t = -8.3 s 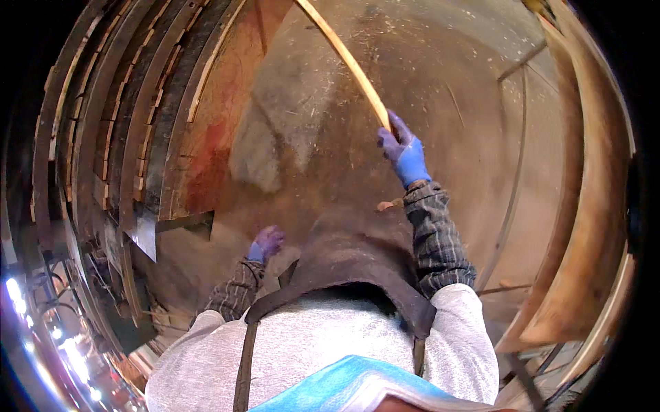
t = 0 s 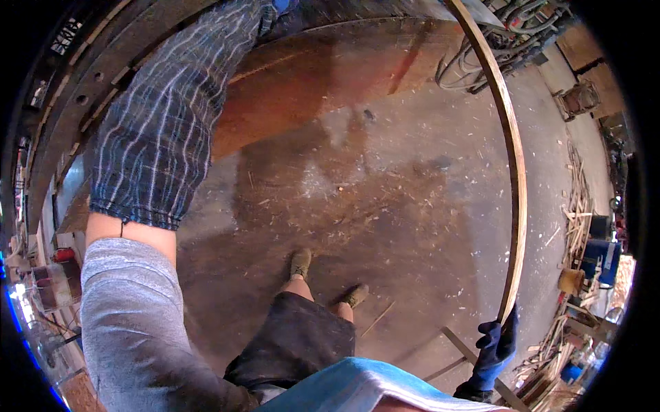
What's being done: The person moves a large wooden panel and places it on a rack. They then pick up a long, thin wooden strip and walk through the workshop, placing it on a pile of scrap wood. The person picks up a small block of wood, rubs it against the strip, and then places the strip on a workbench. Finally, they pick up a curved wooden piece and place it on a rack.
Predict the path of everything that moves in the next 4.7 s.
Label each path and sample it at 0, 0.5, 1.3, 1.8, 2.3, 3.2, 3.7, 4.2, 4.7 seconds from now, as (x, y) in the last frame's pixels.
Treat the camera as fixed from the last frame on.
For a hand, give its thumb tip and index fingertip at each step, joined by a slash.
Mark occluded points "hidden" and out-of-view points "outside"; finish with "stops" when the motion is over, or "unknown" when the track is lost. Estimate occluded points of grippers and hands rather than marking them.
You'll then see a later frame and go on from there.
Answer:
long thin wooden strip: (518, 221) (505, 234) (474, 248) (398, 254) (447, 290) (542, 287) (517, 324) (539, 335) (525, 343)
right hand: (495, 325)/(512, 305) (488, 326)/(504, 308) (465, 319)/(476, 299) (416, 314)/(429, 286) (435, 333)/(442, 319) (536, 289)/(536, 290) (515, 322)/(513, 325) (540, 331)/(535, 333) (529, 339)/(525, 339)

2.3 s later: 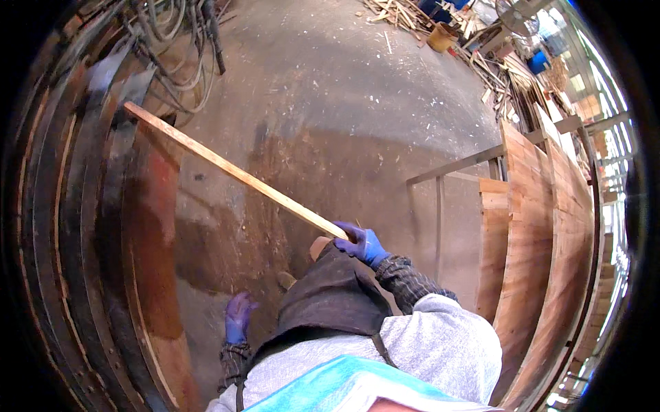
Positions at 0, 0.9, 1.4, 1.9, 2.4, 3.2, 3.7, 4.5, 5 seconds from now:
long thin wooden strip: (307, 215) (406, 87) (435, 120) (467, 98) (468, 113) (515, 130) (539, 151) (542, 144) (541, 133)
left hand: (248, 301)/(248, 294) (274, 116)/(265, 112) (362, 33)/(360, 36) (373, 33)/(371, 34) (443, 42)/(440, 45) (479, 71)/(477, 72) (516, 108)/(514, 109) (538, 118)/(535, 118) (542, 132)/(540, 134)
right hand: (337, 241)/(336, 225) (403, 96)/(405, 94) (429, 124)/(433, 126) (463, 96)/(462, 101) (465, 109)/(463, 113) (514, 126)/(513, 130) (539, 149)/(538, 151) (543, 143)/(542, 144) (547, 141)/(546, 139)

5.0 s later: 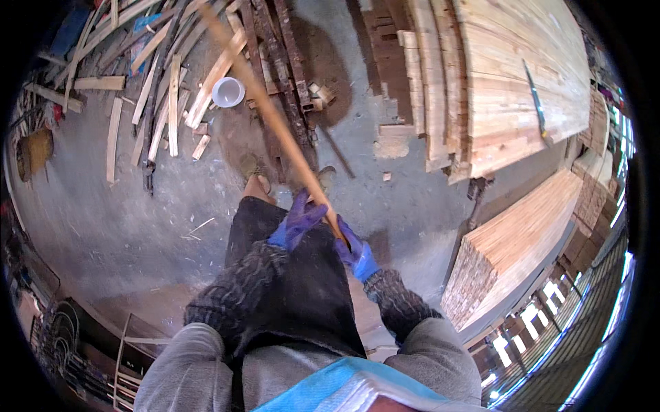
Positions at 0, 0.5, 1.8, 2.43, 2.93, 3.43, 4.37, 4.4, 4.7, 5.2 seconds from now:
long thin wooden strip: (315, 191) (245, 192) (161, 35) outside outside outside (142, 174) (131, 204) (135, 352) (136, 399)
small flat wood block: (325, 95) (338, 91) hidden hidden hidden hidden hidden hidden hidden hidden
left hand: (309, 199)/(315, 192) (250, 181)/(248, 174) (164, 7)/(159, 5) outside outside outside (99, 169)/(102, 163) (93, 197)/(95, 189) (115, 348)/(113, 337) (121, 394)/(120, 391)
right hand: (340, 240)/(345, 218) (327, 98)/(338, 92) unknown

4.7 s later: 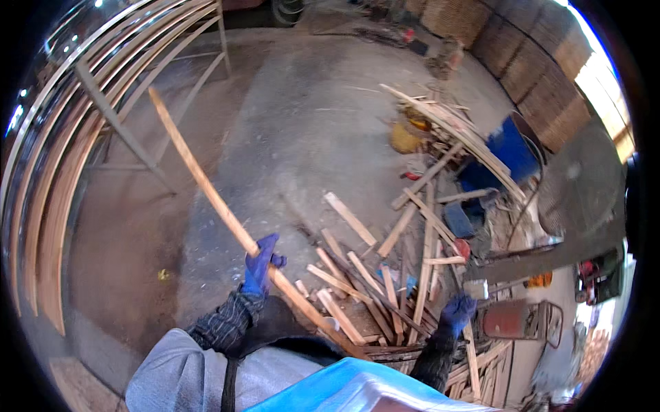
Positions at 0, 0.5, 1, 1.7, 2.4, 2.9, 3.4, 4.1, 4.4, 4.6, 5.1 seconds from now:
long thin wooden strip: (260, 257) (197, 116) (172, 87) (220, 18) (233, 11) (222, 17) (204, 23) (204, 30) stops
small flat wood block: (475, 289) (421, 123) (341, 33) (324, 10) outside outside outside outside outside outside outside
left hand: (273, 244)/(275, 240) (214, 104)/(215, 102) (176, 79)/(173, 81) (231, 18)/(230, 17) (238, 13)/(237, 13) (227, 17)/(226, 18) (211, 22)/(208, 23) (211, 27)/(210, 30) stops
right hand: (461, 294)/(467, 289) (413, 132)/(420, 127) (334, 40)/(334, 38) (318, 14)/(319, 15) outside outside outside outside outside outside outside

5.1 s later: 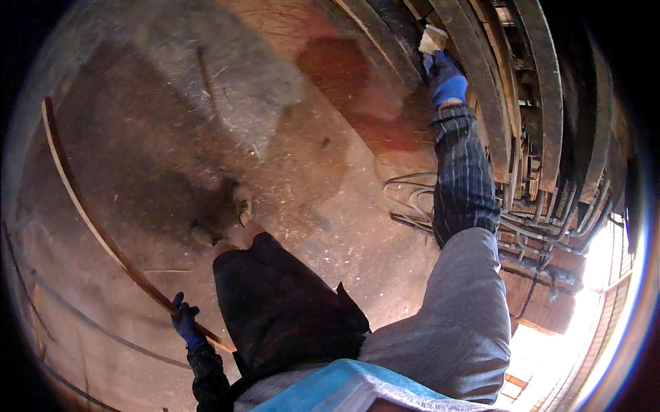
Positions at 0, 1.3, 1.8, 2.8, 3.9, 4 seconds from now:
long thin wooden strip: (157, 296) (92, 261) (46, 228) hidden hidden hidden
small flat wood block: (433, 40) (293, 4) hidden hidden hidden hidden
left hand: (185, 303)/(180, 295) (104, 268)/(112, 267) (51, 227)/(59, 229) unknown
right hand: (438, 54)/(436, 49) (309, 20)/(297, 14) unknown

